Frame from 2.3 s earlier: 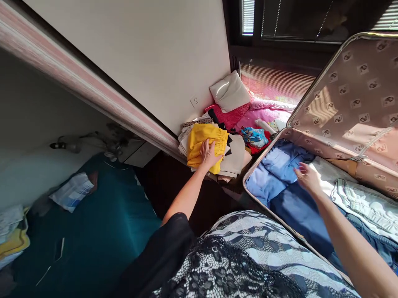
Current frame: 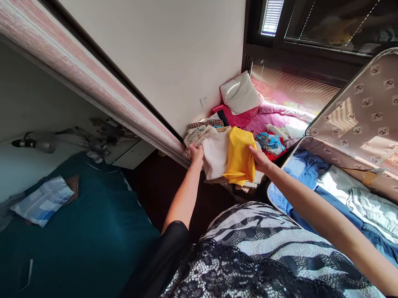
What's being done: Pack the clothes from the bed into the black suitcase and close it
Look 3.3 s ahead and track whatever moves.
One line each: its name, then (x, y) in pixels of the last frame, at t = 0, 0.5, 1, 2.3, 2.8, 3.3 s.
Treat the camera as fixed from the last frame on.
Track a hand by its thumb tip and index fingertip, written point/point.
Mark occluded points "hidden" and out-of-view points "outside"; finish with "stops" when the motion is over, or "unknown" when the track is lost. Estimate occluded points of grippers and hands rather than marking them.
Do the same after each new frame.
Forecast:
yellow garment: (240, 156) (242, 156) (259, 166) (386, 261) outside outside
right hand: (245, 145)/(242, 147) (245, 157)/(248, 150) (264, 166)/(262, 162) outside (359, 271)/(366, 246) (350, 226)/(344, 208)

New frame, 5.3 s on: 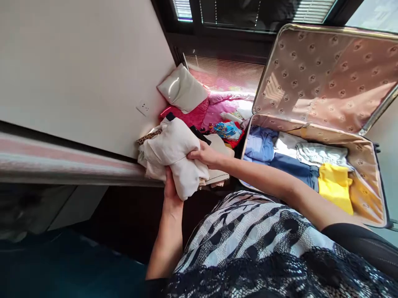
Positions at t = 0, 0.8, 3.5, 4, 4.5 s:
white garment: (177, 153) (291, 151) (278, 189) stops
tan ruffled shorts: (195, 146) (195, 146) (186, 158) (183, 159) (181, 161)
left hand: (168, 163)/(187, 159) (280, 160)/(276, 148) (180, 164)/(174, 162) (184, 163)/(177, 154) (182, 165)/(176, 157)
right hand: (186, 159)/(183, 146) (291, 158)/(293, 154) unknown

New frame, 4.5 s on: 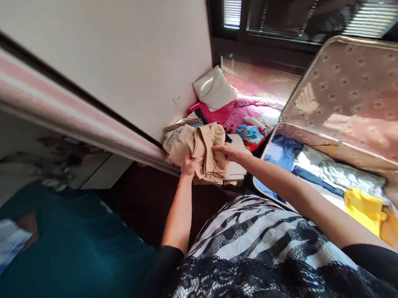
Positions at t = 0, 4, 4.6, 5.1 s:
tan ruffled shorts: (204, 151) (319, 164) stops
cream folded garment: hidden (204, 149) (202, 152) (194, 161)
right hand: (209, 150)/(212, 145) (225, 152)/(220, 149) (218, 146)/(217, 138) (201, 164)/(197, 164)

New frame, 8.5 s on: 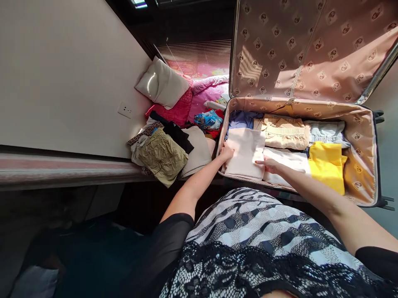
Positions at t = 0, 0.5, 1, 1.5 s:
left hand: (237, 154)/(227, 143) (231, 172)/(241, 156) (233, 156)/(231, 147) (156, 163)/(149, 165)
right hand: (255, 163)/(256, 157) (258, 171)/(254, 155) (257, 167)/(251, 158) (240, 157)/(238, 150)

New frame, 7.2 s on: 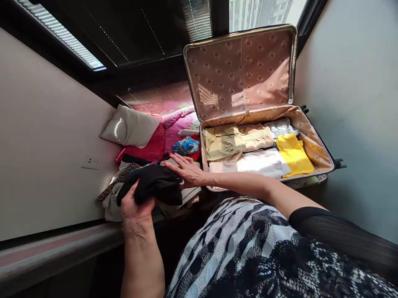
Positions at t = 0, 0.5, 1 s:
black garment: (155, 184) (205, 165) (249, 148)

